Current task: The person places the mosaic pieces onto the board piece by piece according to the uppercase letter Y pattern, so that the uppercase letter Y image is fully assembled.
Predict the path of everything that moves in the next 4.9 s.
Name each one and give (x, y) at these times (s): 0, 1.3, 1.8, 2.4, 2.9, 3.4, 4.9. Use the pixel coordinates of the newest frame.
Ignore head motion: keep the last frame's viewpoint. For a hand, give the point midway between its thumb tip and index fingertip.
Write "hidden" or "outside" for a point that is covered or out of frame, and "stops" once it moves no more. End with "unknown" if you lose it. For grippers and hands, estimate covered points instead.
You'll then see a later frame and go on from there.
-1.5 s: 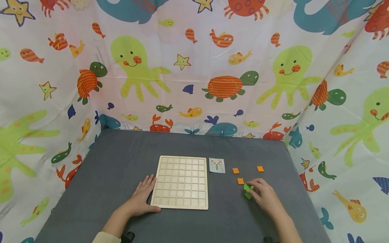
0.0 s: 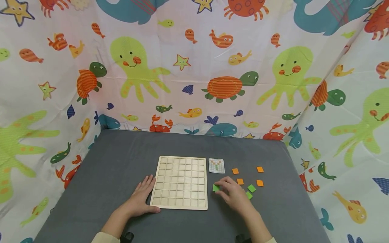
green square mosaic tile: (216, 188) (195, 188) (187, 187) (181, 192) stops
right hand: (216, 188) (196, 187) (188, 187) (182, 191) (181, 193) (181, 193) (202, 185)

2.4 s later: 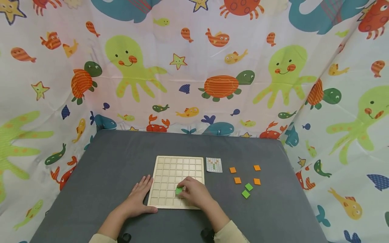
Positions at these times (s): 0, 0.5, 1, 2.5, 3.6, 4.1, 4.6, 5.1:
right hand: (179, 190) (178, 193) (179, 193) (199, 184) (218, 180) (230, 181) (240, 182) (247, 181)

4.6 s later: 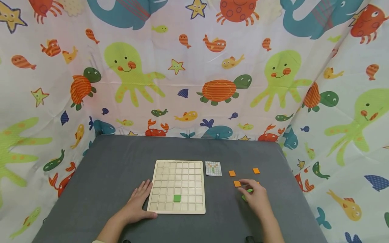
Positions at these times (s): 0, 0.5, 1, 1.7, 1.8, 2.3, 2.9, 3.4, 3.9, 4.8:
green square mosaic tile: (250, 190) (250, 190) (250, 190) (250, 190) (250, 190) (248, 189) (248, 186) (245, 184) (236, 183) (220, 181)
right hand: (240, 185) (246, 184) (252, 187) (250, 190) (249, 189) (249, 191) (250, 186) (246, 184) (237, 183) (221, 181)

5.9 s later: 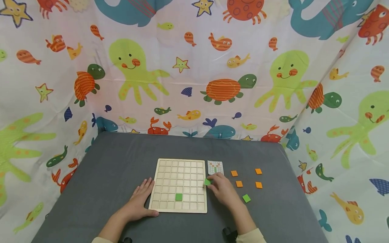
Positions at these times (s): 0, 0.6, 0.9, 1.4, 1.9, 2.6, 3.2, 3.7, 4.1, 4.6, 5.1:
green square mosaic tile: (207, 182) (200, 183) (197, 183) (192, 183) (188, 183) (182, 186) (180, 189) stops
right hand: (209, 182) (201, 182) (198, 182) (194, 182) (190, 182) (184, 185) (182, 188) (181, 188) (182, 186) (189, 183) (200, 182)

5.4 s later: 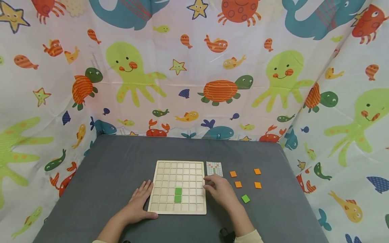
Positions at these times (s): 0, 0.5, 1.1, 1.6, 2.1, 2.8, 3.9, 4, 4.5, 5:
green square mosaic tile: (246, 199) (246, 199) hidden hidden (245, 199) (245, 196) (228, 186) (224, 185) (214, 181) (208, 180)
right hand: (205, 182) (216, 182) (231, 185) (240, 189) (244, 200) (245, 198) (228, 185) (226, 185) (215, 182) (209, 180)

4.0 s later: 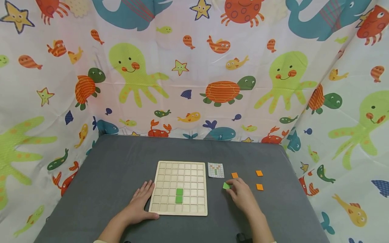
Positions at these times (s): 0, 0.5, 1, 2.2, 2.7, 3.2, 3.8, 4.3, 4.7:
green square mosaic tile: (226, 186) (216, 182) (209, 181) (193, 179) (185, 181) (181, 183) stops
right hand: (227, 186) (217, 183) (210, 181) (193, 179) (186, 180) (182, 182) stops

